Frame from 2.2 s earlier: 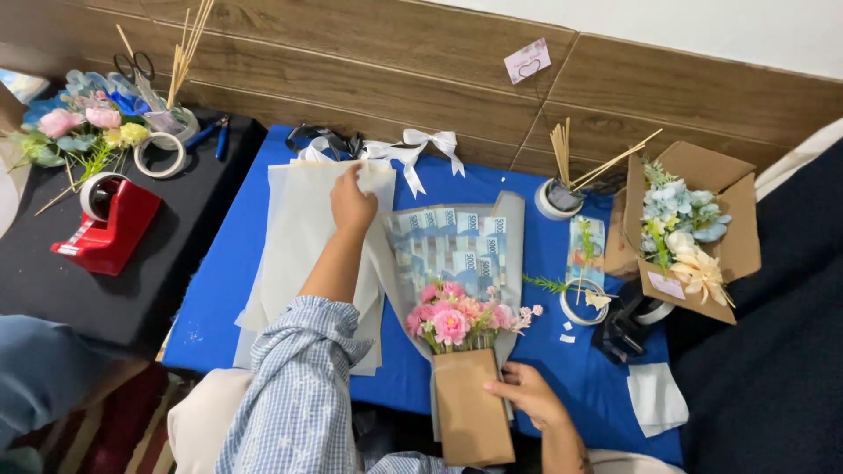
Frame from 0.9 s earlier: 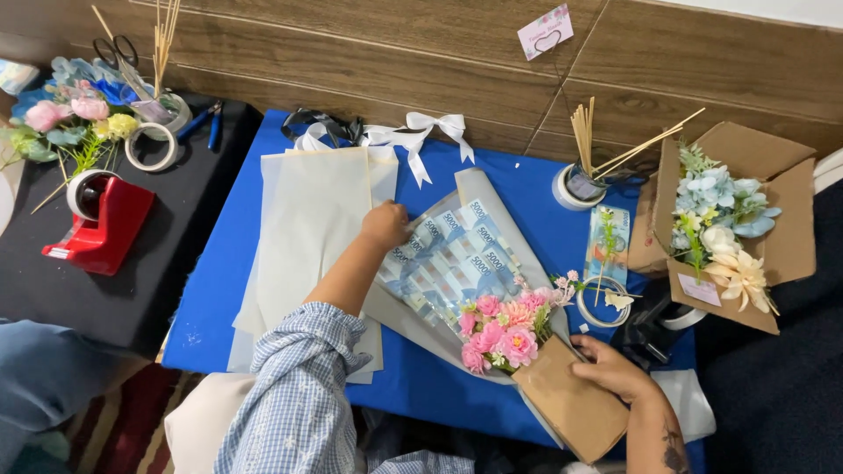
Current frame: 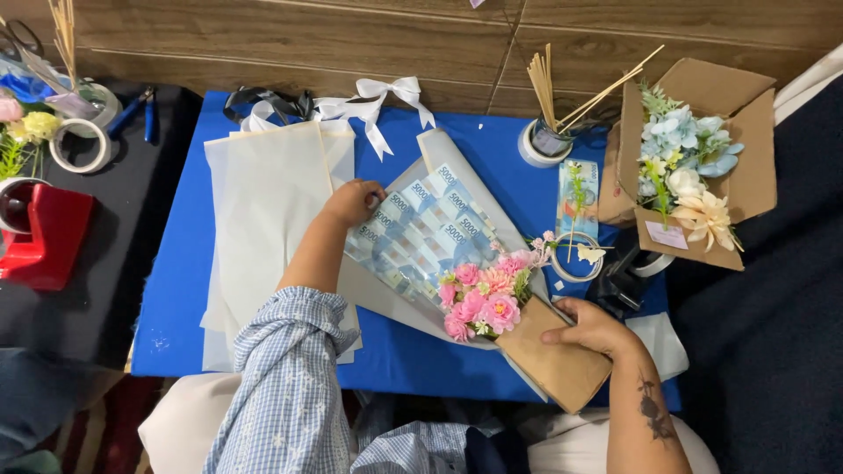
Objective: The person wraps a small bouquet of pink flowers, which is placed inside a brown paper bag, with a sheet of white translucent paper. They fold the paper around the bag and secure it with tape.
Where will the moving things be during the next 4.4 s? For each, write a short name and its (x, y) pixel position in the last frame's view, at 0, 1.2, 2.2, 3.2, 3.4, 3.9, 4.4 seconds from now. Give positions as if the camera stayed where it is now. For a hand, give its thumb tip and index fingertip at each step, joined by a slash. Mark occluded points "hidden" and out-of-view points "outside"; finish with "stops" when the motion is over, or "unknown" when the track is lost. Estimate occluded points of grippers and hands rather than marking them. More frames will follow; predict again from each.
pink flower and banknote bouquet in brown paper bag: (490, 298) (492, 293) (446, 286) (442, 280) (443, 279) (447, 275) (449, 269)
left hand: (372, 209)/(383, 198) (357, 242)/(367, 226) (452, 378)/(439, 355) (448, 378)/(423, 338) (448, 377)/(424, 341) (452, 373)/(421, 331) (425, 358)/(410, 367)
right hand: (537, 351)/(548, 316) (542, 348)/(548, 327) (475, 357)/(474, 350) (466, 356)/(464, 356) (467, 357)/(466, 353) (462, 357)/(473, 345) (470, 349)/(485, 333)

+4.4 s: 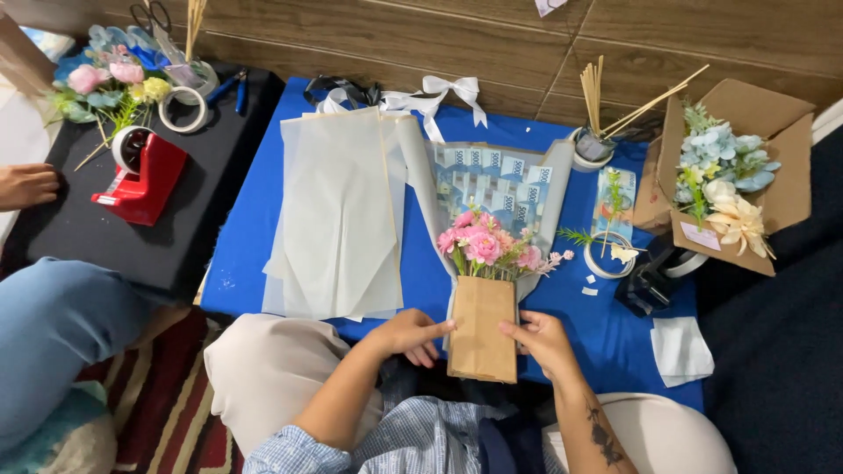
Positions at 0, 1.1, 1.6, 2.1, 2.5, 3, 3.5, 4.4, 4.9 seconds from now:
pink flower and banknote bouquet in brown paper bag: (486, 248) (498, 240) (500, 238) (500, 237) (499, 239) (504, 236) stops
folded translucent white paper sheet: (339, 221) (344, 219) (365, 225) (361, 220) (350, 209) (369, 232) (387, 232) (420, 255) (387, 237)
flat translucent white paper sheet: (335, 211) (335, 211) (335, 211) (335, 211) (327, 219) (298, 224) stops
left hand: (458, 321)/(439, 336) (380, 289)/(378, 279) (411, 311)/(411, 281) (400, 278)/(409, 243) (332, 267)/(305, 251) (320, 284)/(285, 243) (422, 296)/(397, 277) (421, 309)/(432, 291) (379, 289)/(379, 274)
right hand: (498, 322)/(512, 315) (516, 315)/(532, 307) (518, 315)/(532, 308) (518, 315)/(532, 307) (518, 316)/(532, 307) (523, 313)/(533, 305) (529, 311)/(534, 302) (519, 314)/(526, 304) (522, 312)/(530, 302)

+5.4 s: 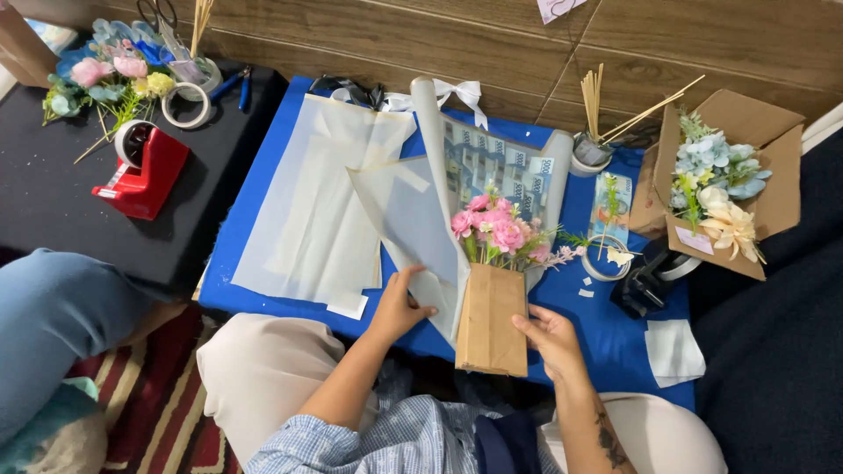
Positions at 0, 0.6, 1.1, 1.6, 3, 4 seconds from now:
pink flower and banknote bouquet in brown paper bag: (499, 234) (481, 250) (493, 243) (487, 241) (475, 248) (475, 246)
left hand: (433, 311)/(421, 268) (417, 289)/(391, 257) (419, 289)/(419, 265) (424, 291)/(425, 263) (427, 316)/(414, 294) (429, 303)/(424, 306)
right hand: (512, 317)/(523, 305) (499, 325)/(515, 313) (512, 322)/(526, 310) (502, 324)/(518, 312) (481, 324)/(501, 313) (484, 321)/(494, 309)

